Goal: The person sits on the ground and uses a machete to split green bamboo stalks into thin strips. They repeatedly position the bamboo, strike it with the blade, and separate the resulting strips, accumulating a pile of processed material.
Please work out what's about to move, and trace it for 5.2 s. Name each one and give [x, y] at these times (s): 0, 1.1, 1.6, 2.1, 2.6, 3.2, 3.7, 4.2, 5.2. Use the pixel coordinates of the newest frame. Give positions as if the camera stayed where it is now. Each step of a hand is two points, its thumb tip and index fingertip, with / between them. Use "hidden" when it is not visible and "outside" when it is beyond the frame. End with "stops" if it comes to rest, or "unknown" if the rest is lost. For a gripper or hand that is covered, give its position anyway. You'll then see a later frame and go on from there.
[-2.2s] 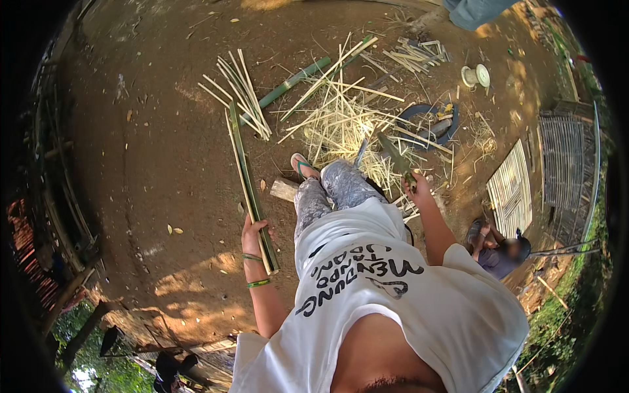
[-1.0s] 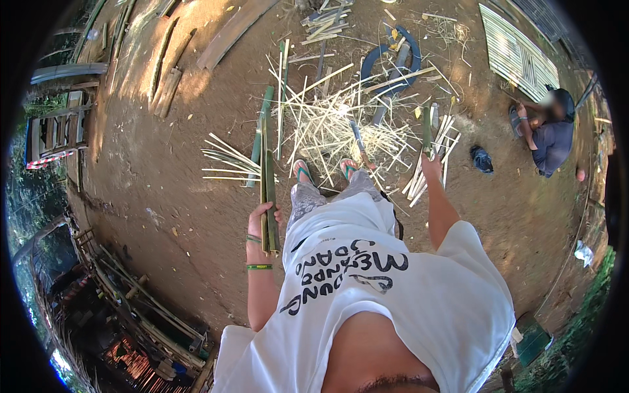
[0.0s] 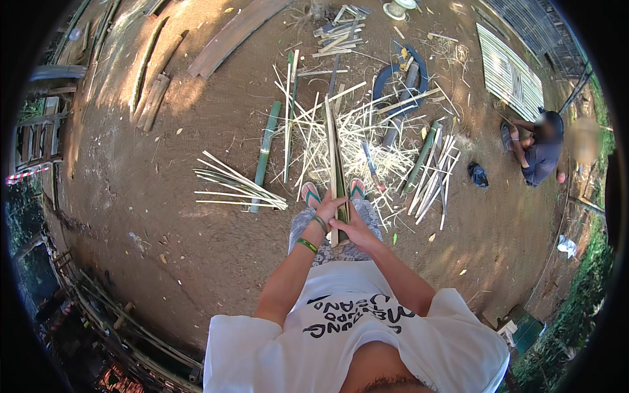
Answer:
bunch of split bamboo slats: [335, 172] [330, 121] [319, 117] [324, 119] [333, 163] [333, 186] stops
left hand: [346, 197]/[345, 191] [337, 147]/[334, 140] [326, 135]/[324, 130] [325, 126]/[328, 126] [338, 181]/[338, 177] [337, 213]/[337, 205] stops
right hand: [331, 220]/[338, 199] [328, 163]/[340, 147] [320, 150]/[330, 138] [326, 141]/[331, 134] [342, 187]/[340, 183] [343, 213]/[342, 207] [339, 218]/[342, 206] [341, 218]/[345, 204] [344, 215]/[342, 211]

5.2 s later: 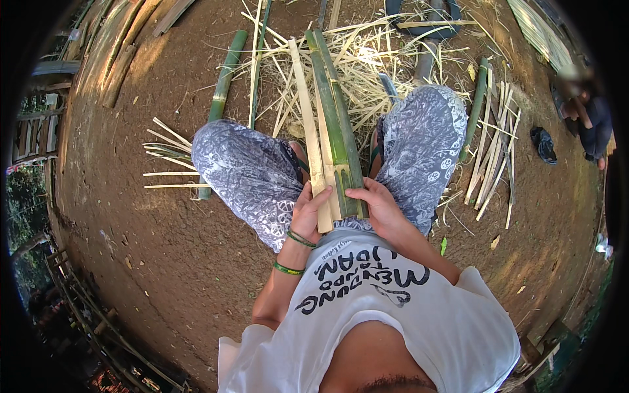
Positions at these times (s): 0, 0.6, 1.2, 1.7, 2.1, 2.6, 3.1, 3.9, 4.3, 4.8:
bunch of split bamboo slats: [327, 128] [328, 110] stops
left hand: [330, 187]/[328, 175] [331, 179]/[332, 168] [340, 173]/[324, 152] unknown
right hand: [348, 190]/[345, 182] [337, 189]/[339, 175] [338, 188]/[340, 169] [336, 189]/[339, 169] [333, 190]/[338, 170] [334, 190]/[339, 171] [333, 191]/[338, 171] [338, 193]/[343, 174] [339, 190]/[342, 171] [344, 189]/[348, 175]

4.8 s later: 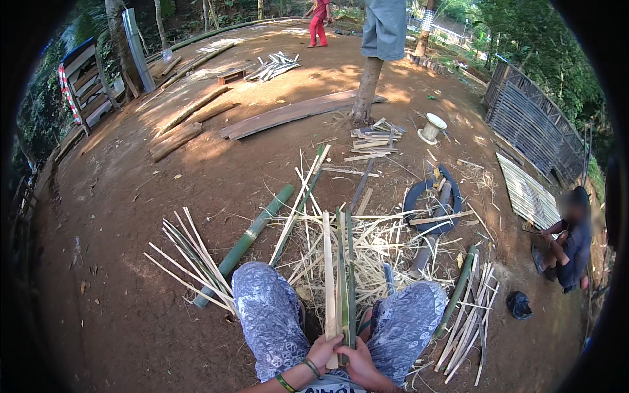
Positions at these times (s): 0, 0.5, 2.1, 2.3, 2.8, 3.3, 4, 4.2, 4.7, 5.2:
bunch of split bamboo slats: [339, 285] [340, 284] [340, 284] [340, 284] [342, 279] [345, 271] [339, 277] stops
left hand: [339, 334]/[343, 333] [338, 334]/[342, 330] [339, 334]/[341, 328] [338, 334]/[341, 328] [342, 333]/[344, 324] [344, 327]/[345, 318] [338, 323]/[341, 318] [337, 324]/[340, 319] stops
right hand: [337, 348]/[342, 338] [342, 345]/[346, 337] [345, 342]/[347, 333] [343, 343]/[345, 334] [343, 341]/[349, 330] [345, 335]/[351, 323] [349, 326]/[344, 322] [347, 328]/[343, 323] [342, 332]/[341, 327] [345, 335]/[351, 321]

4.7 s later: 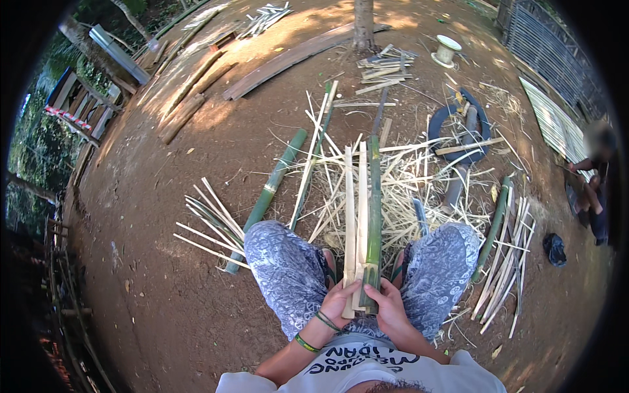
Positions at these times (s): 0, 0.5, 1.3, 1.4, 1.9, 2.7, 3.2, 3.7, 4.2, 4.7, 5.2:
bunch of split bamboo slats: [362, 226] [368, 226] [372, 232] [373, 232] [373, 221] [362, 164] [362, 166] [363, 168] [367, 163] [374, 179] [374, 179]
wide green bamboo slat: [374, 224] [381, 226] [386, 229] [387, 228] [382, 216] [376, 160] [379, 165] [378, 167] [377, 162] [390, 165] [390, 165]
left hand: [358, 281]/[364, 275] [362, 285]/[365, 275] [360, 288]/[363, 272] [361, 288]/[363, 273] [366, 277]/[365, 257] [360, 220]/[358, 207] [353, 229]/[349, 214] [352, 229]/[348, 218] [367, 212]/[366, 211] [372, 198]/[372, 185] [379, 208]/[381, 196]
right hand: [368, 286]/[367, 279] [372, 289]/[379, 272] [374, 295]/[378, 277] [374, 294]/[377, 280] [375, 276]/[371, 265] [366, 214]/[362, 216] [373, 225]/[369, 223] [374, 226]/[371, 220] [370, 218]/[379, 211] [455, 256]/[456, 250] [416, 271]/[416, 271]

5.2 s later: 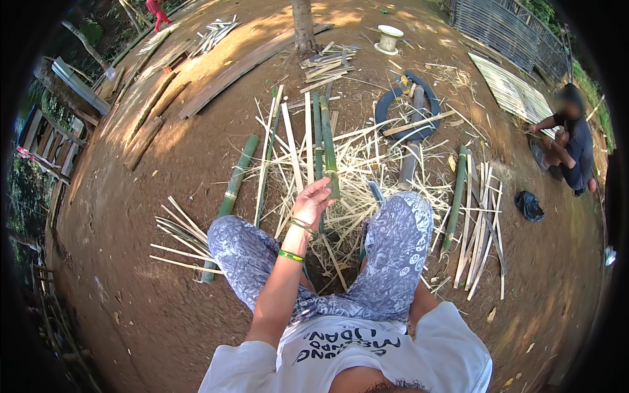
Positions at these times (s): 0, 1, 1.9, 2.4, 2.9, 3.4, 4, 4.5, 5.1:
wide green bamboo slat: [329, 146] [322, 139] [334, 215] [341, 218] [344, 219] [359, 221] [360, 219] [364, 213] [364, 217]
machete with wooden handle: [376, 194] [422, 179] [382, 223] [353, 232] [353, 224] [352, 212] [373, 187] [356, 188] [342, 193]
left hand: [328, 191]/[328, 179] [322, 175]/[321, 160] [341, 244]/[332, 242] [348, 247]/[344, 246] [350, 255]/[351, 248] [350, 255]/[358, 249] [361, 258]/[361, 241] [355, 253]/[363, 240] [351, 253]/[355, 241]
right hand: [386, 250]/[386, 251] [429, 212]/[422, 216] [396, 309]/[374, 269] [387, 310]/[379, 255] [379, 301]/[369, 258] [370, 300]/[382, 248] [390, 276]/[373, 231] [385, 285]/[383, 230] [374, 289]/[393, 232]

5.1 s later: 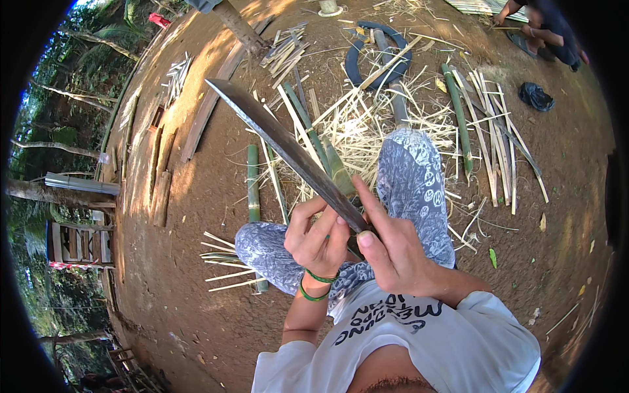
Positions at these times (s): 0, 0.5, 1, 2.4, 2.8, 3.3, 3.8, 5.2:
wide green bamboo slat: [339, 173] [338, 172] [337, 171] [324, 183] [321, 177] [328, 181] [315, 181] [312, 166]
machete with wooden handle: [298, 162] [297, 158] [292, 158] [311, 147] [305, 142] [305, 143] [303, 149] [375, 117]
left hand: [341, 211]/[336, 198] [340, 212]/[334, 197] [339, 212]/[330, 197] [315, 188]/[322, 171] [311, 182]/[319, 167] [326, 191]/[330, 172] [328, 203]/[328, 180] [272, 260]/[273, 269]
right hand: [364, 236]/[366, 176] [362, 234]/[359, 180] [361, 232]/[353, 179] [354, 200]/[334, 166] [351, 191]/[329, 161] [356, 206]/[339, 164] [357, 214]/[341, 172] [404, 167]/[395, 195]

